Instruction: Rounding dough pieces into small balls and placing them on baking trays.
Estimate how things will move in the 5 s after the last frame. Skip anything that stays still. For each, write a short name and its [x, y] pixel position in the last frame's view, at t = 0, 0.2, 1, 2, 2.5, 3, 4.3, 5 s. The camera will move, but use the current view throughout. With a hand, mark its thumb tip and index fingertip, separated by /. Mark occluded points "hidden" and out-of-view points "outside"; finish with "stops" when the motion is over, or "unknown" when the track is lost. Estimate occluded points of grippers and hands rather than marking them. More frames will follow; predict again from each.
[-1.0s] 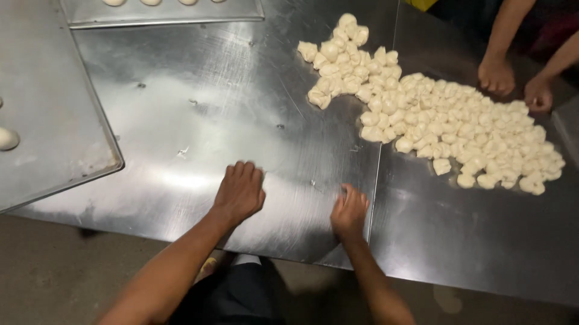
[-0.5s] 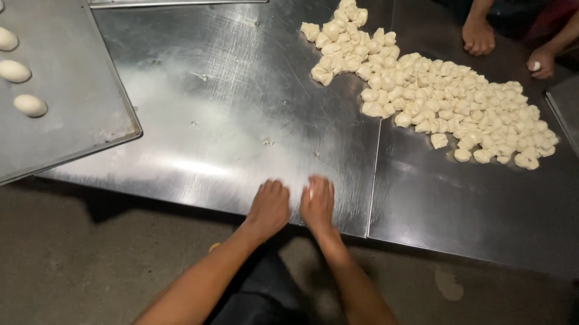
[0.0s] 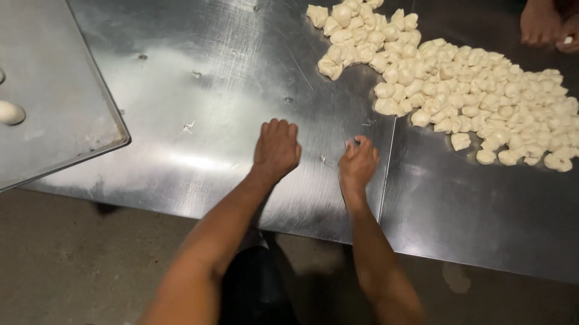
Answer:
small round dough ball: hidden hidden hidden hidden hidden [27, 147] outside outside
small round dough ball: [353, 146] [336, 156] [368, 148] [354, 246] [361, 229] hidden outside outside
partly filled metal baking tray: [43, 90] [43, 90] [43, 90] [43, 90] [43, 90] [43, 90] [43, 90] outside
left hand: [295, 145]/[292, 138] [306, 168]/[303, 158] [315, 162]/[310, 152] [294, 244]/[294, 231] [309, 230]/[310, 216] [56, 159]/[47, 137] [24, 100]/[2, 78] [3, 111]/outside
right hand: [348, 144]/[357, 138] [338, 151]/[344, 143] [357, 143]/[364, 142] [342, 219]/[346, 213] [361, 201]/[374, 195] unknown

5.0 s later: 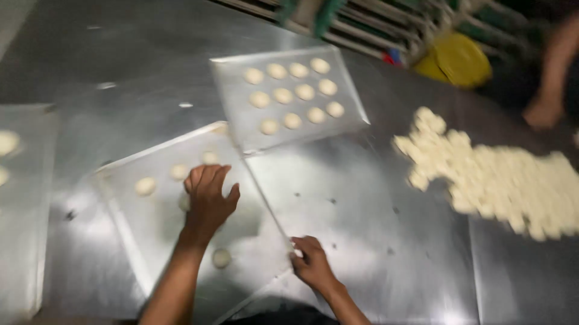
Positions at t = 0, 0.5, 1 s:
partly filled metal baking tray: [199, 226] [228, 248] [228, 248]
left hand: [237, 188]/[230, 168] [349, 248]/[346, 235] [410, 199]/[405, 179]
right hand: [297, 254]/[297, 237] [393, 246]/[390, 238] [405, 288]/[405, 280]

